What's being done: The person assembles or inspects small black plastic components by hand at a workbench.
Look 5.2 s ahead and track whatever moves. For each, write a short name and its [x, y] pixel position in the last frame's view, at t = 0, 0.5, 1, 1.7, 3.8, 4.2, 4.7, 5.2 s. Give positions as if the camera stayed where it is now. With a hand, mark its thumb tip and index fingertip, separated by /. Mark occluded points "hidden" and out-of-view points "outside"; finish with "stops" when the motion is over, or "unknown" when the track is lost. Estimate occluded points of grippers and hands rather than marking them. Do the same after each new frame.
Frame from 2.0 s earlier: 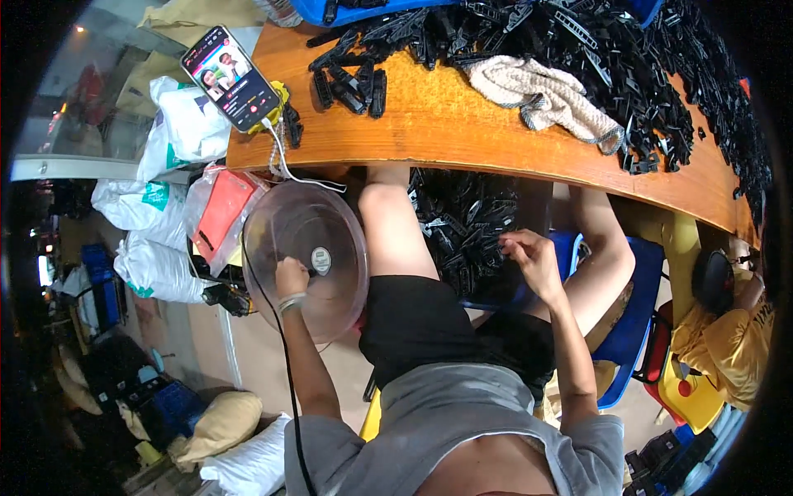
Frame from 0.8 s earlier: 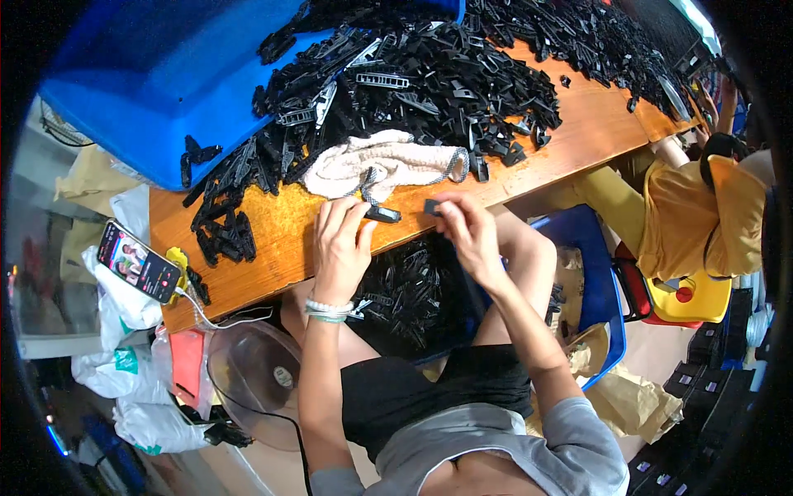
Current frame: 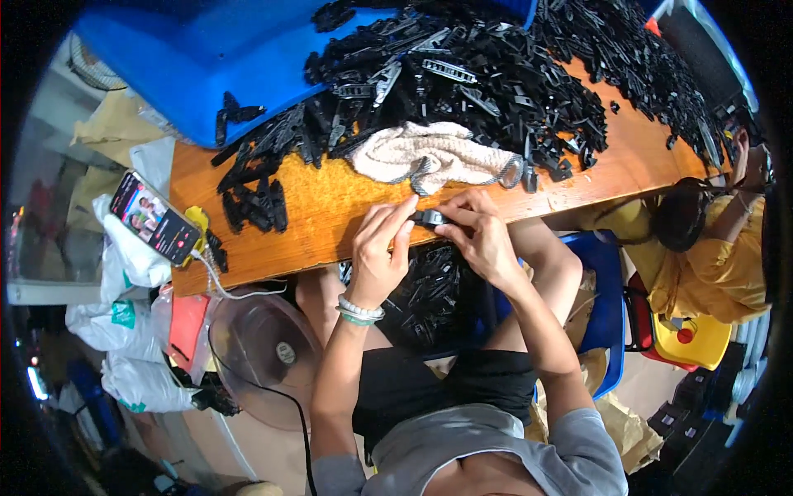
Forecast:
black plastic clip: hidden [284, 207] [342, 192] [425, 209] hidden hidden hidden hidden
black plastic clip: hidden [271, 199] [303, 190] [341, 213] [377, 221] [409, 222] [406, 226] hidden
small black plastic cap: hidden hidden [554, 169] [527, 171] hidden hidden hidden hidden
small black plastic cap: hidden hidden hidden hidden [554, 202] [476, 197] [422, 226] hidden
left hand: [408, 223]/[413, 197] [288, 213]/[273, 213] [331, 208]/[331, 192] [410, 214]/[411, 197] [365, 220]/[367, 211] [396, 227]/[389, 199] [396, 232]/[395, 219] [256, 218]/[253, 227]
right hand: [443, 229]/[442, 209] [468, 267]/[463, 253] [559, 179]/[562, 157] [526, 189]/[534, 174] [569, 199]/[561, 180] [470, 207]/[474, 177] [428, 236]/[424, 217] [449, 282]/[443, 262]

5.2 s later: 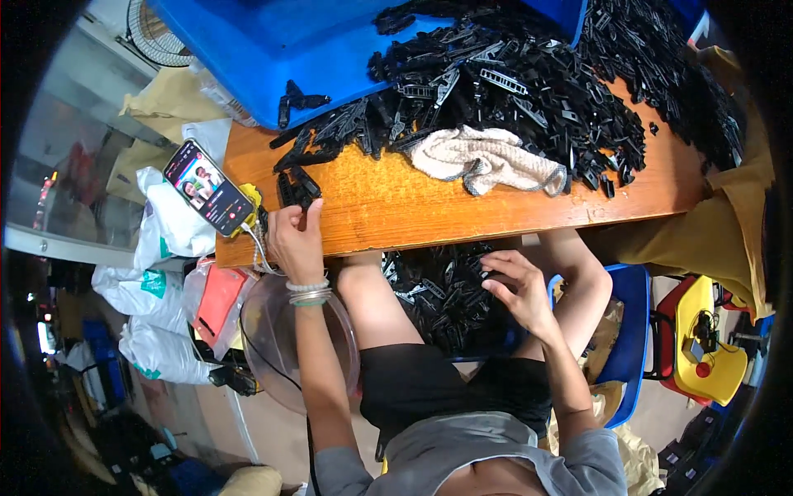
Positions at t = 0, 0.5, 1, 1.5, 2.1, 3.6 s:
black plastic clip: hidden [328, 212] [307, 346] [414, 239] [473, 222] hidden
small black plastic cap: hidden hidden hidden [597, 184] [499, 222] hidden
left hand: [306, 203]/[302, 211] [316, 217]/[316, 204] [309, 353]/[307, 349] [407, 249]/[402, 236] [459, 229]/[457, 214] [288, 231]/[280, 226]
right hand: [486, 282]/[482, 263] [486, 301]/[481, 291] [488, 304]/[484, 295] [594, 189]/[599, 179] [505, 231]/[504, 214] [490, 290]/[489, 276]

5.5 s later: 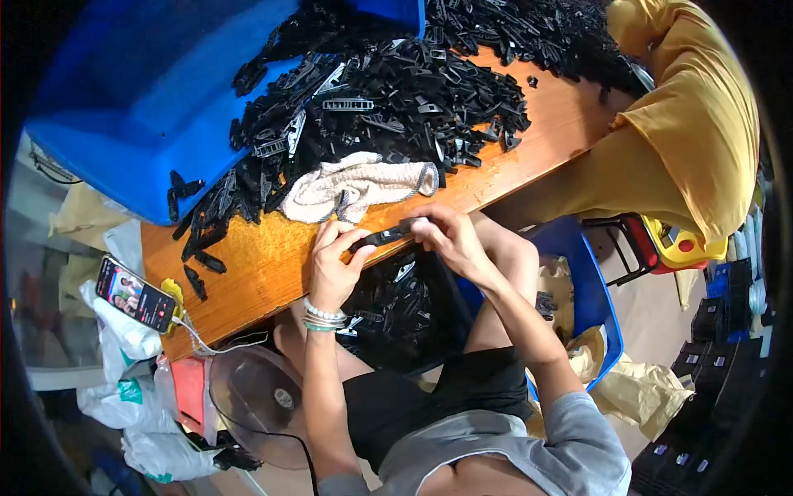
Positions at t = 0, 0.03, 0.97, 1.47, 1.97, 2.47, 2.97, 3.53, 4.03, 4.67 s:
black plastic clip: [196, 281] [196, 281] [185, 273] [233, 264] [297, 253] [371, 241] [377, 237] [370, 276] hidden hidden
small black plastic cap: hidden hidden hidden hidden hidden [453, 153] [402, 227] [391, 268] hidden hidden
black plastic clip: hidden hidden hidden hidden hidden hidden hidden hidden [229, 202] [270, 218]
black plastic clip: [211, 262] [211, 262] [211, 262] [204, 261] [195, 283] stops
left hand: [368, 248]/[362, 234] [368, 248]/[363, 234] [209, 281]/[203, 266] [213, 250]/[204, 267] [281, 413]/[276, 411] [363, 249]/[358, 238] [374, 246]/[366, 232] [361, 250]/[346, 231] [233, 204]/[222, 200] [276, 416]/[273, 415]
right hand: [416, 223]/[408, 212] [411, 227]/[403, 215] [427, 290]/[414, 272] [424, 312]/[415, 302] [417, 325]/[409, 317] [450, 152]/[462, 145] [408, 235]/[404, 216] [405, 275]/[395, 255] [428, 292]/[423, 280] [461, 152]/[461, 146]

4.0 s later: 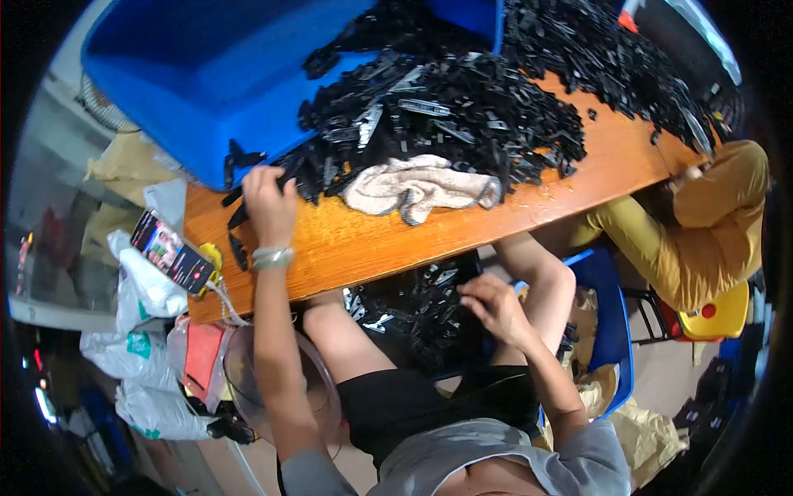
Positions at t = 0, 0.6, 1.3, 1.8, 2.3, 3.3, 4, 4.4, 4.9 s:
black plastic clip: [284, 179] [325, 202] [379, 233] [396, 240] [407, 268] hidden hidden hidden hidden
small black plastic cap: hidden hidden [491, 197] [419, 233] [426, 263] hidden hidden hidden hidden
black plastic clip: [238, 250] [238, 250] [238, 250] [238, 250] [238, 250] [281, 397] [322, 236] [350, 245] [404, 246]
small black plastic cap: hidden hidden hidden hidden hidden hidden hidden [512, 185] [434, 236]
left hand: [287, 181]/[277, 175] [284, 398]/[281, 396] [384, 237]/[379, 229] [392, 248]/[385, 236] [365, 245]/[352, 233] [277, 387]/[272, 376] [326, 242]/[320, 240] [341, 253]/[346, 235] [405, 255]/[398, 239]
right hand: [467, 299]/[464, 288] [517, 170]/[517, 164] [500, 191]/[489, 190] [424, 239]/[426, 223] [435, 268]/[429, 252] [425, 323]/[421, 319] [513, 190]/[514, 178] [512, 189]/[518, 179] [430, 246]/[424, 227]

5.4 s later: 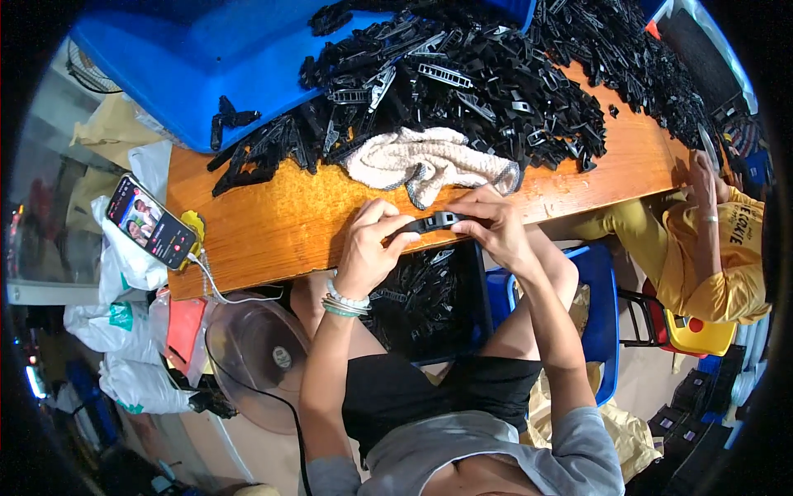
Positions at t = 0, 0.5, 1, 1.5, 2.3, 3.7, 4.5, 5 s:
black plastic clip: [423, 224] [413, 262] hidden hidden hidden hidden hidden hidden
small black plastic cap: [446, 219] [433, 258] hidden hidden hidden hidden hidden hidden
black plastic clip: hidden hidden hidden [343, 219] [413, 229] hidden hidden hidden
small black plastic cap: hidden hidden hidden [518, 170] [439, 226] hidden hidden hidden
black plastic clip: hidden hidden hidden hidden hidden [283, 315] [405, 243] [381, 228]
left hand: [414, 235]/[408, 221] [403, 216]/[391, 206] [314, 145]/[298, 155] [334, 221]/[336, 201] [406, 239]/[398, 224] [291, 322]/[275, 312] [398, 251]/[397, 217] [381, 234]/[369, 222]
right hand: [453, 226]/[447, 207] [441, 266]/[435, 242] [458, 283]/[456, 272] [520, 174]/[524, 164] [442, 238]/[444, 220] [520, 132]/[530, 128] [448, 220]/[455, 195] [426, 220]/[426, 201]

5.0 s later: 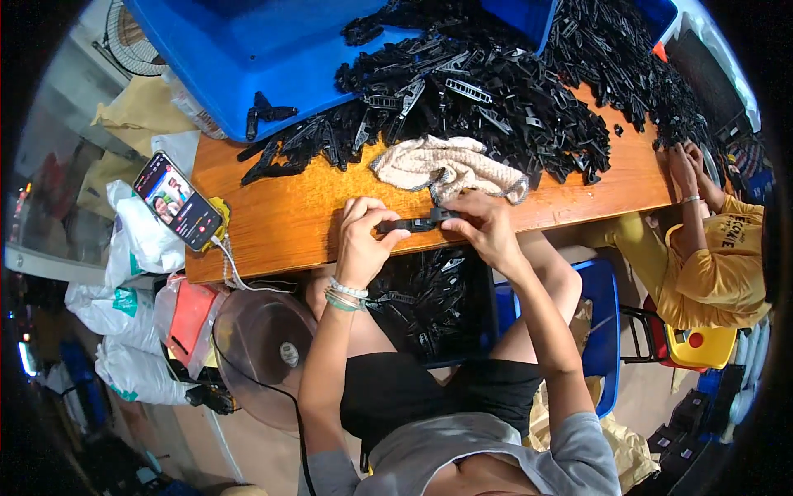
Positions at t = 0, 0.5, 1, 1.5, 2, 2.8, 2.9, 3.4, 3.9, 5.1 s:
small black plastic cap: [441, 215] [418, 225] hidden hidden hidden hidden hidden hidden hidden hidden
black plastic clip: [280, 113] [280, 113] [282, 113] [260, 241] [289, 332] [336, 263] [381, 233] [440, 222] [440, 220] hidden
small black plastic cap: hidden hidden hidden hidden hidden hidden [562, 185] [465, 227] [449, 224] hidden
left hand: [403, 232]/[393, 220] [407, 235]/[401, 223] [276, 128]/[276, 107] [262, 250]/[252, 228] [285, 339]/[283, 325] [315, 285]/[325, 259] [357, 254]/[363, 232] [429, 229]/[429, 215] [432, 230]/[434, 216] [270, 290]/[263, 270]
right hand: [446, 221]/[446, 203] [423, 235]/[419, 213] [452, 284]/[453, 261] [469, 280]/[467, 272] [469, 282]/[465, 278] [553, 180]/[558, 172] [559, 186]/[564, 180] [464, 230]/[460, 215] [454, 232]/[455, 218] [476, 279]/[472, 273]

